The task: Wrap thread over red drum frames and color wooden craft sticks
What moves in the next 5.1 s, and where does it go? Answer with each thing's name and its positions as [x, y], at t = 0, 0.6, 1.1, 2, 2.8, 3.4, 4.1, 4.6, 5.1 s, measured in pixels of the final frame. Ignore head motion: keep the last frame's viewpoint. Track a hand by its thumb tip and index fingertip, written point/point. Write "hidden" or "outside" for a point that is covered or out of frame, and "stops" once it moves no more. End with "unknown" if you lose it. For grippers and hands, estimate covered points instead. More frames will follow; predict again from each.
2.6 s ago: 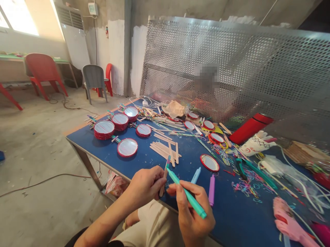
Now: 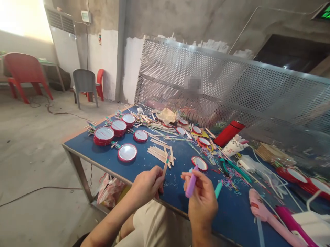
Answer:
purple marker: [192, 183] [182, 187] [181, 185] [181, 186] [185, 186] [183, 186] stops
right hand: [188, 179]/[192, 172] [178, 176]/[175, 174] [175, 176]/[173, 173] [175, 177]/[173, 176] [181, 175]/[178, 176] [178, 176]/[175, 175] stops

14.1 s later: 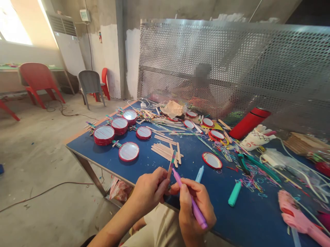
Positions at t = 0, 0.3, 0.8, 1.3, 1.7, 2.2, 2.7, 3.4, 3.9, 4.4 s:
purple marker: [190, 199] [189, 198] [194, 196] [194, 187] [206, 180] stops
craft stick with colored bands: [171, 169] [170, 169] [169, 169] [169, 167] [170, 168] [166, 160] [169, 155] [166, 160] stops
pink hot glue gun: [295, 217] [295, 217] [295, 217] [295, 217] [295, 217] [295, 217] [318, 222] outside [205, 185] hidden
left hand: [166, 179]/[166, 185] [167, 178]/[167, 184] [166, 179]/[168, 184] [169, 178]/[166, 183] [171, 179]/[167, 184] [172, 173]/[167, 172] [174, 175]/[164, 177] [168, 175]/[165, 181] [167, 175]/[165, 181] [165, 180]/[166, 185]
right hand: [184, 183]/[180, 182] [183, 185]/[179, 183] [189, 182]/[185, 180] [186, 178]/[186, 172] [224, 188]/[213, 172] [311, 229]/[312, 225] unknown

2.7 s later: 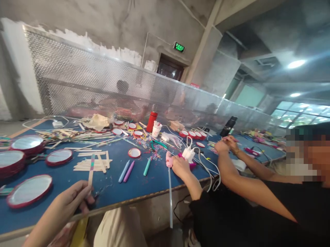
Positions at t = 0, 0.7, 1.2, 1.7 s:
craft stick with colored bands: [91, 172] [90, 178] stops
pink hot glue gun: [169, 164] [172, 159] [120, 179] hidden
left hand: [97, 187]/[91, 196] [93, 191]/[91, 199] [93, 192]/[92, 199] [91, 198]/[92, 201]

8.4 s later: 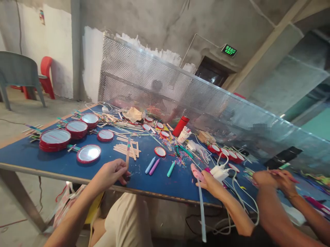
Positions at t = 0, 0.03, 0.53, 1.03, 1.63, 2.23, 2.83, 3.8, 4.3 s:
craft stick with colored bands: [128, 156] [128, 156] [129, 156] [130, 160] [114, 157] [115, 155] [136, 164] [142, 174] [142, 174]
pink hot glue gun: [197, 174] [197, 174] [196, 176] [188, 173] [188, 173] [188, 173] [188, 173] [188, 173] hidden
left hand: [131, 169]/[126, 171] [131, 169]/[125, 172] [130, 168]/[126, 172] [126, 174]/[125, 176] [118, 164]/[116, 171] [119, 160]/[117, 170] [126, 170]/[122, 179] [125, 176]/[124, 184] unknown
right hand: [195, 179]/[202, 179] [196, 181]/[202, 179] [203, 185]/[198, 180] [178, 165]/[181, 167] [114, 156]/[115, 156] [117, 163]/[118, 166] [136, 170]/[140, 176] [152, 170]/[157, 179] [163, 138]/[164, 136]

